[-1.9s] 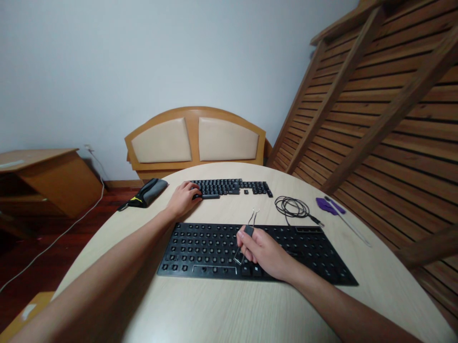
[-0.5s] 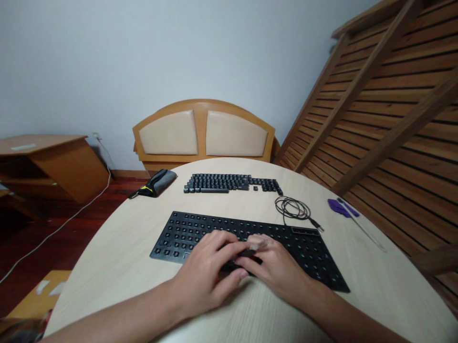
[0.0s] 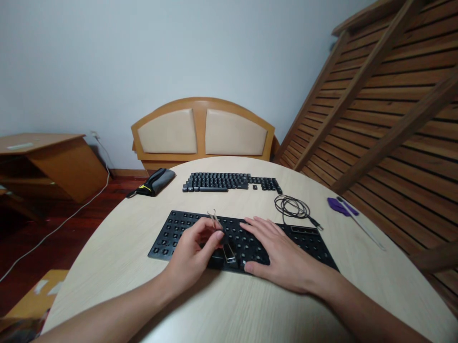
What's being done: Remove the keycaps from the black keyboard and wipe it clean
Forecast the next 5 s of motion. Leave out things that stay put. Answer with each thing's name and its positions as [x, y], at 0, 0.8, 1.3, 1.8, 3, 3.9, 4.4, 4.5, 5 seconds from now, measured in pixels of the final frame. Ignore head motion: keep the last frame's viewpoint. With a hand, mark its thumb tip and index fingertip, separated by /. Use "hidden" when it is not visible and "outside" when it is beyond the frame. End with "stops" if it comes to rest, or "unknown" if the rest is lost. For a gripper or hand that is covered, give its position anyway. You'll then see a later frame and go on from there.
wire keycap puller: [223, 240] [218, 248] [213, 255] [217, 245] [207, 237] stops
black keycap: [232, 264] [232, 264] [232, 264] [232, 264] [237, 239] [231, 189] stops
left hand: [221, 232]/[221, 233] [217, 254]/[215, 254] [215, 256]/[223, 258] [225, 243]/[216, 261] [215, 233]/[215, 259] stops
right hand: [245, 267]/[241, 226] [236, 288]/[227, 269] [230, 284]/[224, 269] [230, 280]/[226, 277] [236, 242]/[235, 239] [234, 191]/[233, 188] stops

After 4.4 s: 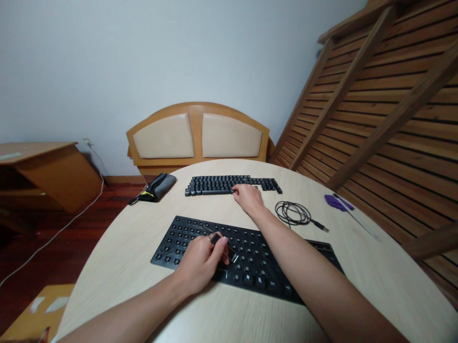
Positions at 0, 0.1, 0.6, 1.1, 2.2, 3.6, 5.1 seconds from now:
wire keycap puller: [217, 239] [217, 239] [216, 239] [218, 242] [228, 250] [232, 260] [222, 238]
black keycap: [248, 278] [248, 278] [248, 278] [248, 278] [248, 278] hidden [247, 260]
left hand: [226, 237]/[226, 262] [226, 237]/[226, 261] [226, 236]/[225, 261] [227, 240]/[227, 263] [237, 254]/[236, 265] [242, 261]/[234, 283] [232, 233]/[228, 267]
right hand: [236, 193]/[232, 190] [236, 192]/[233, 190] [237, 192]/[233, 188] [246, 254]/[240, 238] [252, 287]/[249, 275] [250, 285]/[248, 277] [251, 275]/[249, 271]

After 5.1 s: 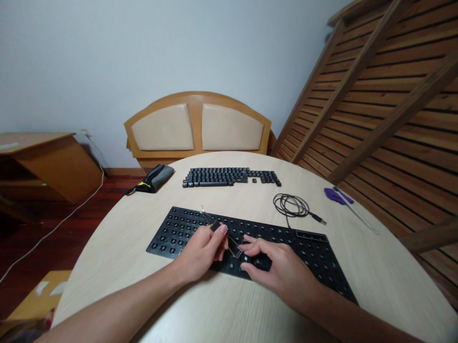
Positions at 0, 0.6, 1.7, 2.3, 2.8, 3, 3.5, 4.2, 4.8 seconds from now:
wire keycap puller: [218, 228] [218, 225] [218, 226] [219, 226] [219, 227] [219, 228] [220, 229] [221, 240] [224, 252]
black keyboard: [247, 247] [247, 247] [247, 247] [247, 247] [247, 247] [247, 247] [247, 247] [226, 257] [226, 257]
black keycap: [242, 250] [254, 225] [238, 183] stops
left hand: [228, 223]/[223, 256] [227, 223]/[226, 249] [228, 223]/[227, 246] [229, 225]/[227, 249] [229, 225]/[227, 248] [230, 226]/[227, 250] [231, 227]/[228, 250] [230, 238]/[224, 256] [232, 260]/[228, 275]
right hand: [246, 264]/[245, 260] [253, 229]/[252, 226] [242, 185]/[239, 183] [239, 185]/[237, 182] [239, 186]/[237, 182] [239, 186]/[238, 177] [251, 231]/[252, 216] [241, 304]/[236, 232] [240, 299]/[239, 271]

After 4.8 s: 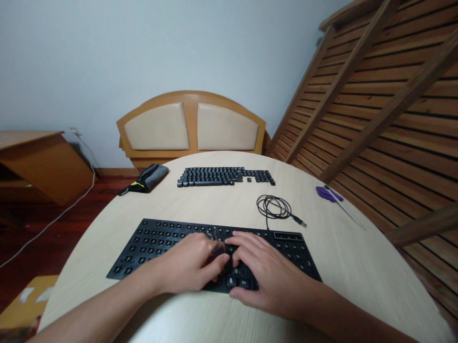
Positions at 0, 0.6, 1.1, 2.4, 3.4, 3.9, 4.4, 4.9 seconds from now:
wire keycap puller: [218, 251] [216, 270] [213, 257] [216, 265] [219, 245] [219, 244] [214, 235] [211, 226]
black keycap: [231, 281] [231, 281] [231, 281] [231, 281] [231, 281] [231, 281] [230, 270] [246, 235]
left hand: [226, 257]/[223, 273] [225, 278]/[217, 285] [226, 262]/[214, 280] [228, 268]/[218, 281] [230, 246]/[212, 279] [230, 246]/[212, 281] [227, 236]/[214, 271] [223, 224]/[223, 244]
right hand: [235, 296]/[234, 268] [236, 290]/[233, 277] [233, 292]/[226, 271] [234, 289]/[231, 278] [234, 290]/[235, 281] [233, 290]/[236, 282] [234, 281]/[242, 275] [247, 241]/[247, 234]

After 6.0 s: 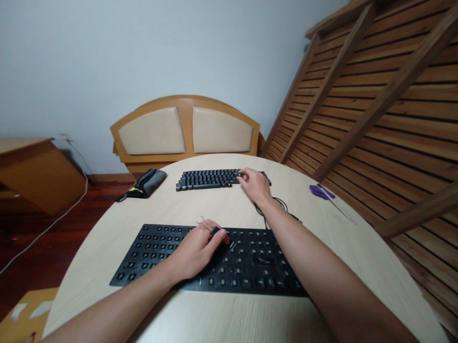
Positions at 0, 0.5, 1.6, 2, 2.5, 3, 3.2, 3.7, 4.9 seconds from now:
wire keycap puller: [215, 232] [216, 232] [216, 232] [215, 231] [219, 241] [225, 253] [225, 258] stops
black keycap: [241, 175] [237, 184] stops
left hand: [225, 229]/[228, 243] [226, 229]/[229, 243] [226, 230]/[229, 243] [225, 230]/[228, 243] [228, 239]/[228, 259] [234, 248]/[229, 269] [234, 253]/[229, 271] [236, 257]/[233, 275] [239, 256]/[235, 286]
right hand: [239, 180]/[239, 176] [238, 186]/[235, 183] [237, 186]/[233, 182] [238, 193]/[234, 186] [257, 307]/[250, 269] [250, 300]/[249, 281] [248, 298]/[247, 281] [247, 298]/[246, 282] [245, 296]/[247, 282]

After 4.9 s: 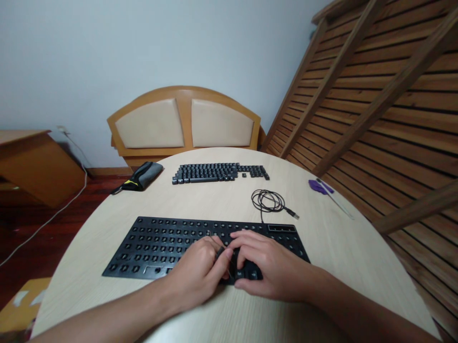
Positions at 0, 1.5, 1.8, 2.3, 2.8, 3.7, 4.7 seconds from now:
wire keycap puller: [221, 253] [213, 232] [214, 231] [214, 231] [213, 232] [218, 252] [223, 253]
black keycap: [238, 273] [241, 178] stops
left hand: [232, 249]/[228, 278] [224, 227]/[224, 251] [224, 226]/[228, 248] [224, 226]/[226, 248] [224, 225]/[232, 240] [229, 249]/[236, 256] [232, 250]/[226, 277]
right hand: [237, 288]/[240, 274] [241, 180]/[241, 177] [240, 181]/[239, 177] [240, 180]/[238, 177] [240, 193]/[241, 181] [244, 292]/[232, 236] [238, 298]/[242, 283]

